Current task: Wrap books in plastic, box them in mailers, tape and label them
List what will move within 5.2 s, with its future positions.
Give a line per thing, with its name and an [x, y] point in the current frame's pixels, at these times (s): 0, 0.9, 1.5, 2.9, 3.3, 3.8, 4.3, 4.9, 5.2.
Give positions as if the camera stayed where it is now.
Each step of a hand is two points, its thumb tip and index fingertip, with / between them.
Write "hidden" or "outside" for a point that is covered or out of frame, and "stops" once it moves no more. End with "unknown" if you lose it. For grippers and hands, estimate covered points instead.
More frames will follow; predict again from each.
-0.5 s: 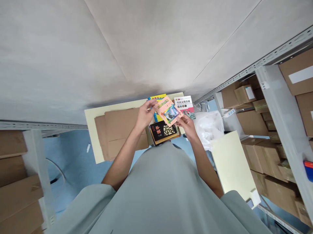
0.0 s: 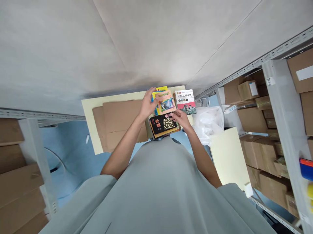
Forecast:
black crossword book: [164, 124] [170, 132] [230, 143] [300, 181] [309, 192] [305, 192] [293, 185] [295, 187] [306, 191]
left hand: [158, 98]/[156, 90] [158, 133]/[158, 130] [211, 137]/[203, 132] [269, 176]/[265, 169] [283, 170]/[269, 166] [281, 176]/[267, 168] [264, 177]/[261, 172] [265, 168]/[257, 159] [272, 171]/[265, 165]
right hand: [169, 114]/[171, 113] [177, 132]/[178, 131] [226, 149]/[222, 147] [274, 170]/[265, 165] [286, 185]/[274, 176] [282, 184]/[271, 174] [275, 178]/[261, 169] [277, 184]/[265, 174] [282, 186]/[272, 177]

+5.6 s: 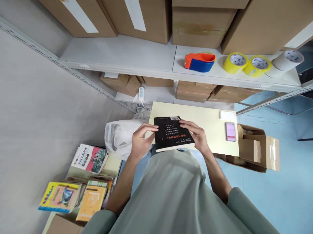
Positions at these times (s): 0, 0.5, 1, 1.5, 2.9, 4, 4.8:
black crossword book: [173, 133] [171, 131] [168, 132] [172, 132] [168, 122] [164, 113] [164, 113]
translucent white wrapping sheet: hidden hidden hidden hidden hidden [114, 138] [135, 129]
left hand: [158, 130]/[157, 131] [158, 133]/[158, 128] [158, 129]/[152, 138] [153, 131]/[159, 129] [158, 126]/[159, 119] [106, 132]/[112, 130] [117, 125]/[120, 124]
right hand: [185, 129]/[178, 128] [184, 129]/[180, 127] [180, 127]/[186, 137] [189, 125]/[181, 132] [172, 122]/[173, 121] [116, 136]/[123, 128] [139, 118]/[150, 119]

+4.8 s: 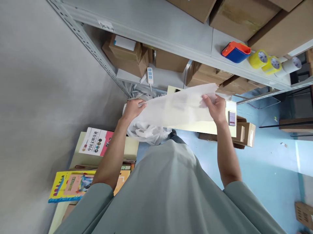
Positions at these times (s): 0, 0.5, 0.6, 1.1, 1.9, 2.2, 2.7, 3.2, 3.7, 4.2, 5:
black crossword book: [179, 92] [179, 92] [179, 92] [179, 92] [179, 92] [179, 92] [179, 92] [179, 92] [179, 92] [179, 92] [178, 99]
translucent white wrapping sheet: [176, 108] [199, 116] [202, 116] [207, 116] [202, 115] [199, 116] [200, 115] [198, 115] [199, 115] stops
left hand: [146, 105]/[147, 104] [169, 104]/[169, 103] [173, 104]/[175, 103] [184, 105]/[183, 103] [203, 115]/[198, 107] [196, 117]/[191, 109] [198, 115]/[192, 107] [196, 115]/[191, 107] [189, 113]/[180, 104] [188, 111]/[179, 104] [176, 99]/[173, 99]
right hand: [203, 95]/[202, 99] [230, 110]/[229, 119] [233, 112]/[230, 120] [227, 117]/[226, 120] [206, 116]/[207, 110] [210, 120]/[213, 114] [200, 117]/[201, 111] [209, 119]/[210, 114] [206, 118]/[208, 112] [183, 115]/[183, 107] [182, 115]/[183, 108]

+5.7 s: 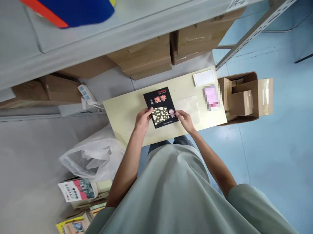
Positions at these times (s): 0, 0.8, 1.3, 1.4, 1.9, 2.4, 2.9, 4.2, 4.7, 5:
black crossword book: [161, 107] [177, 114] [176, 114] [175, 114] [175, 114] [174, 114] [175, 113] [163, 120] [160, 119] [157, 119]
translucent white wrapping sheet: [164, 117] [164, 117] [162, 120] [162, 121] [157, 123] [152, 122] [149, 124] [135, 130] [143, 129] [144, 127]
left hand: [153, 107]/[152, 110] [172, 116]/[169, 117] [170, 115]/[167, 116] [170, 115]/[167, 115] [168, 115]/[167, 116] [173, 118]/[166, 113] [181, 118]/[176, 116] [168, 131]/[162, 126] [161, 130]/[161, 134] [148, 128]/[148, 123]
right hand: [176, 113]/[173, 113] [189, 117]/[187, 119] [197, 114]/[200, 111] [196, 113]/[198, 112] [182, 117]/[182, 117] [177, 118]/[175, 119] [178, 106]/[176, 104] [161, 114]/[158, 107] [154, 116]/[149, 109] [159, 114]/[159, 107]

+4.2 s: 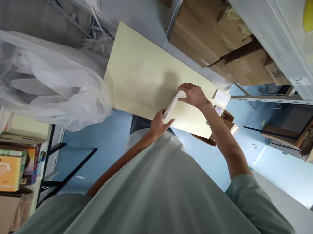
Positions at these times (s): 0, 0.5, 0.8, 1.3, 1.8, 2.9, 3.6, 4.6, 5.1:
black crossword book: [172, 105] [164, 101] [165, 100] [174, 104] [186, 109] [168, 103] [167, 104] [143, 77] [138, 70]
translucent white wrapping sheet: [154, 96] [151, 98] [155, 98] [168, 101] [179, 105] [168, 103] [166, 103] [142, 77] [138, 70]
left hand: [172, 118]/[167, 109] [158, 112]/[154, 115] [151, 101]/[153, 96] [161, 106]/[166, 96] [175, 112]/[181, 103] [159, 109]/[160, 96] [162, 103]/[156, 92] [131, 74]/[132, 69] [126, 66]/[128, 61]
right hand: [176, 99]/[177, 91] [162, 95]/[163, 84] [172, 97]/[175, 91] [182, 109]/[180, 108] [193, 115]/[193, 112] [169, 107]/[166, 106] [213, 112]/[213, 110] [148, 83]/[152, 81] [144, 78]/[149, 76]

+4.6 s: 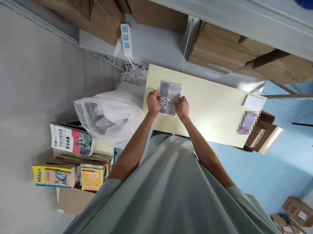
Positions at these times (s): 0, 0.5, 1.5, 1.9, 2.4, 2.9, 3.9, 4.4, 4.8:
flat brown cardboard mailer: [74, 201] [74, 201] [74, 201] [74, 201] [82, 202] [83, 211] [127, 222] [188, 202] [204, 191]
left hand: [160, 98]/[161, 94] [157, 93]/[157, 89] [147, 160]/[148, 155] [117, 193]/[120, 187] [105, 202]/[90, 201] [102, 218]/[90, 214] outside outside outside/[197, 212]
right hand: [175, 102]/[177, 99] [171, 99]/[175, 96] [178, 150]/[178, 147] [158, 184]/[162, 171] [135, 223]/[141, 208] outside/[134, 219] outside/[156, 211] [212, 205]/[209, 184] [223, 192]/[219, 174]

